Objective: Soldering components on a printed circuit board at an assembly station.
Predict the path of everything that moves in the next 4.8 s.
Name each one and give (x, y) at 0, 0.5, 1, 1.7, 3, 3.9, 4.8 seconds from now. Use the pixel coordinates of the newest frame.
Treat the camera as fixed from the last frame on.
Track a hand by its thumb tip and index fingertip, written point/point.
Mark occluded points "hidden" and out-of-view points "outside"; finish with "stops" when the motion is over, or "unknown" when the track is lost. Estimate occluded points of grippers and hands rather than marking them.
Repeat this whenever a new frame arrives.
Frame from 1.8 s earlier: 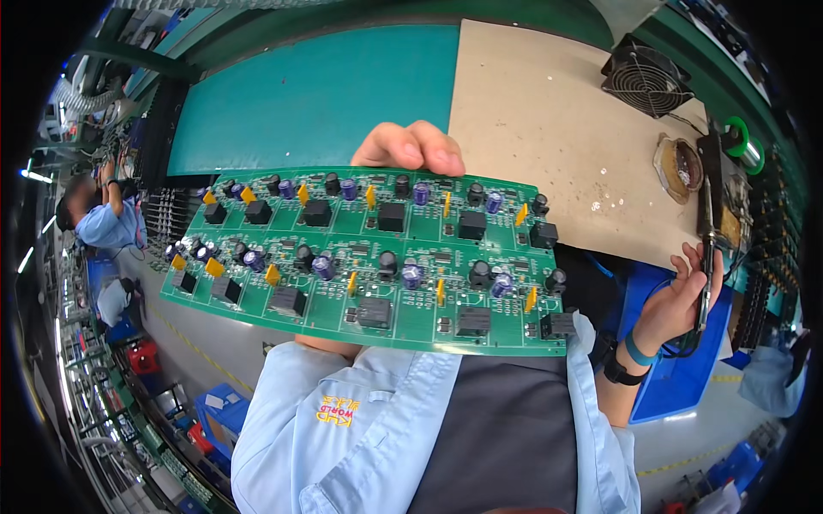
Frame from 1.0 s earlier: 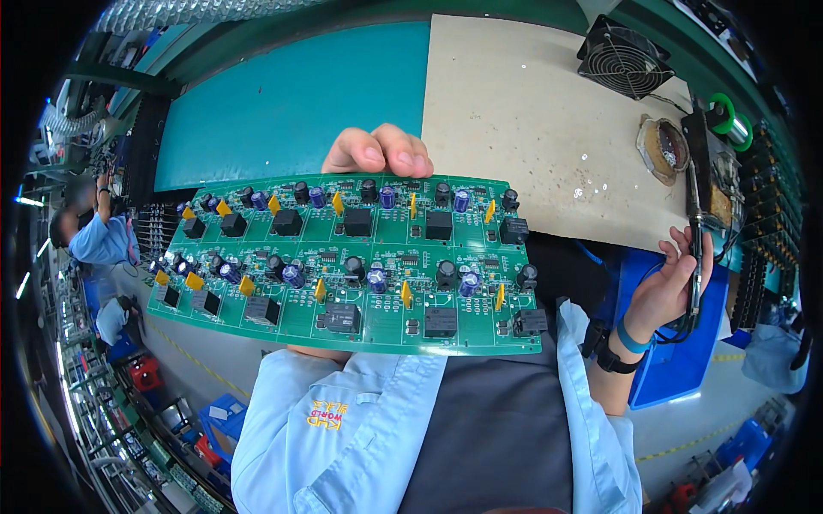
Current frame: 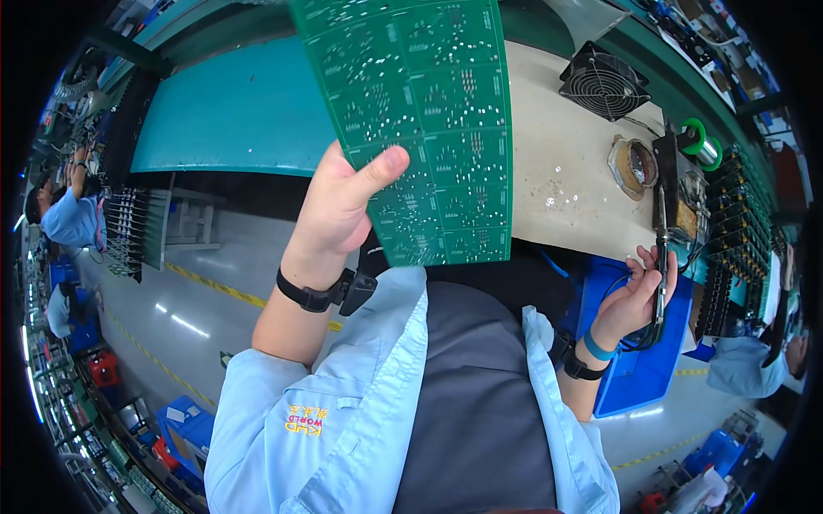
green circuit board panel: (419, 116) (437, 151) (432, 148) (443, 135) (462, 165) (464, 175) (485, 161)
left hand: (402, 152)/(415, 121) (394, 148)/(419, 129) (372, 157)/(404, 133) (387, 200)/(411, 150) (391, 203)/(425, 175) (392, 204)/(430, 174) (412, 213)/(442, 186)

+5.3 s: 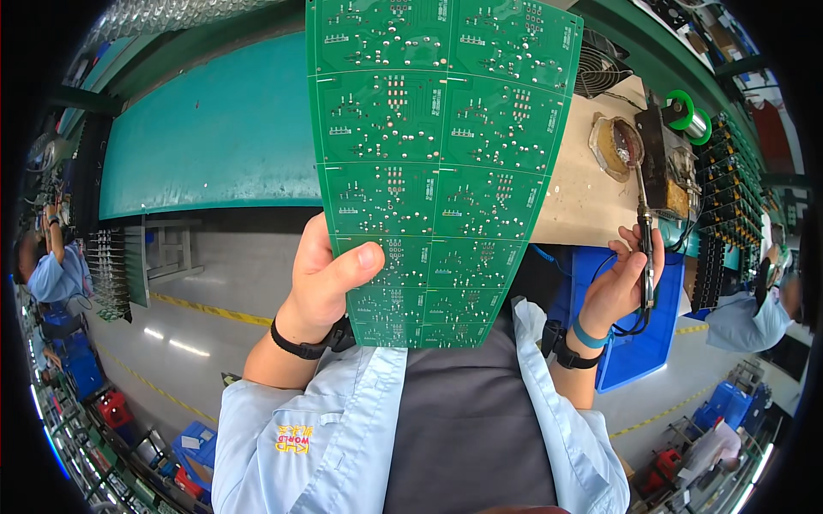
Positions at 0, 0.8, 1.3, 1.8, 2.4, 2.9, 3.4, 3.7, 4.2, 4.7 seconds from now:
green circuit board panel: (459, 192) (476, 208) (480, 229) (478, 229) (476, 229) (463, 225) (428, 212) (413, 206) (403, 201) (401, 200)
soldering iron: (642, 249) (633, 279) (603, 279) (600, 278) (599, 279) (636, 273) (637, 221) stops

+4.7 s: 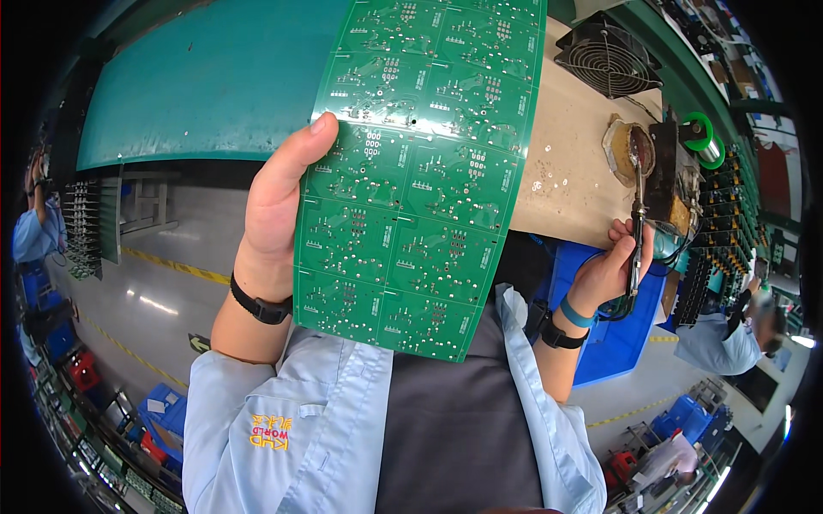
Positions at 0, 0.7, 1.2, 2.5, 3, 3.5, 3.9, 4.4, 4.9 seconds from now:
green circuit board panel: (411, 167) (424, 169) (428, 167) (426, 165) (415, 146) (388, 111) (407, 130) (465, 140) (469, 162)
soldering iron: (639, 224) (637, 224) (638, 225) (636, 223) (640, 228) (637, 227) (642, 239) (602, 256) (592, 254)
left hand: (323, 116)/(389, 109) (322, 119)/(391, 113) (316, 123)/(385, 113) (316, 126)/(381, 112) (321, 178)/(373, 106) (326, 195)/(360, 106) (329, 183)/(368, 100) (395, 201)/(421, 112) (397, 210)/(427, 122)

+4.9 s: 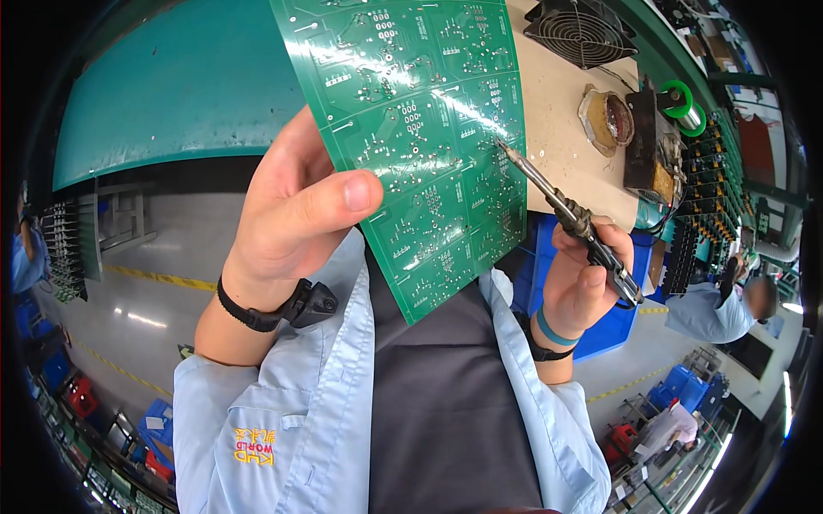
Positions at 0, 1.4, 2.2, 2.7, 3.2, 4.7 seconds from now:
green circuit board panel: (435, 128) (425, 130) (412, 114) (411, 116) (411, 119) (364, 109)
soldering iron: (576, 222) (569, 220) (563, 222) (563, 224) (563, 223) (628, 193)
left hand: (358, 183)/(390, 94) (350, 189)/(382, 93) (365, 216)/(374, 93) unknown
right hand: (600, 280)/(605, 220) (591, 284)/(596, 223) (588, 278)/(590, 220) (587, 278)/(593, 220) (586, 281)/(592, 220) (625, 204)/(637, 193)

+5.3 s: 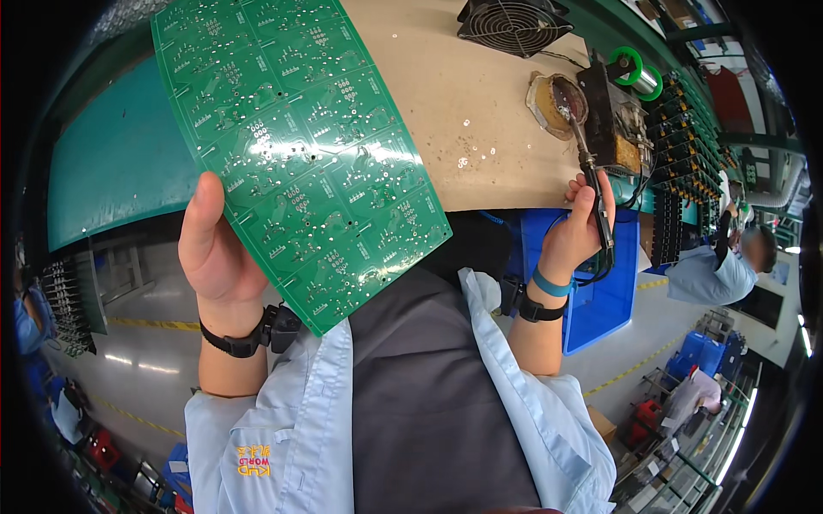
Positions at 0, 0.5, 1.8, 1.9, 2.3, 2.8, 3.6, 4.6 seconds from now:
green circuit board panel: (302, 141) (299, 144) (305, 158) (303, 154) (324, 138) (328, 149) (320, 164) (317, 171)
soldering iron: (588, 167) (589, 174) (592, 177) (593, 184) (542, 238) (528, 244) (521, 246) (512, 248)
left hand: (192, 184)/(250, 128) (194, 182)/(250, 126) (193, 161)/(244, 114) (193, 153)/(245, 108) (198, 118)/(249, 81) (190, 121)/(251, 75) (193, 127)/(255, 86) (180, 134)/(251, 87)
right hand: (591, 188)/(602, 174) (592, 190)/(603, 175) (596, 198)/(605, 181) (602, 212)/(611, 188) (578, 295)/(572, 230) (563, 293)/(552, 227) (558, 294)/(546, 229) (550, 299)/(536, 230)

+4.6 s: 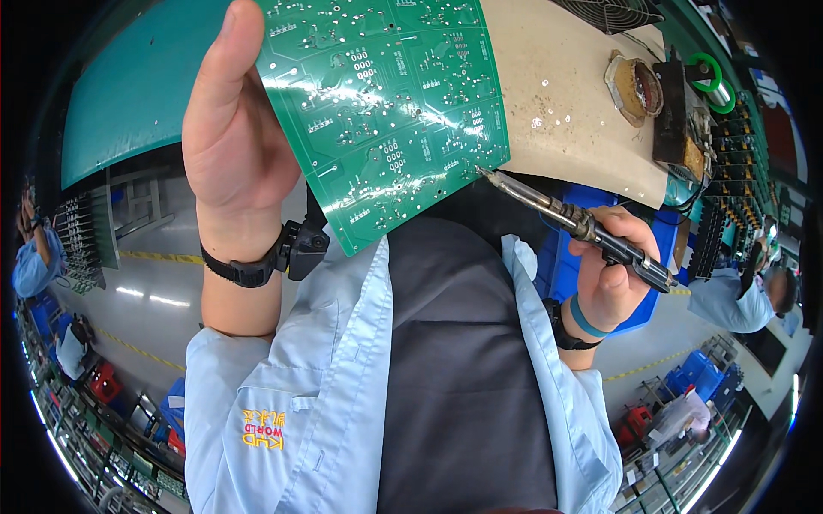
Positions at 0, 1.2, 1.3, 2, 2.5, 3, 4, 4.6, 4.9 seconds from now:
green circuit board panel: (388, 93) (351, 54) (351, 46) (364, 28) hidden hidden (393, 50) (458, 56) (469, 68)
soldering iron: (584, 226) (648, 186) (657, 181) (658, 171) (659, 172) (660, 172) (661, 171) (594, 229) (590, 232)
left hand: (214, 34)/outside (231, 31)/outside (230, 32)/outside (239, 31)/outside unknown
right hand: (615, 291)/(610, 213) (650, 223)/(656, 187) (652, 209)/(660, 182) (659, 190)/(670, 177) (661, 190)/(668, 174) unknown

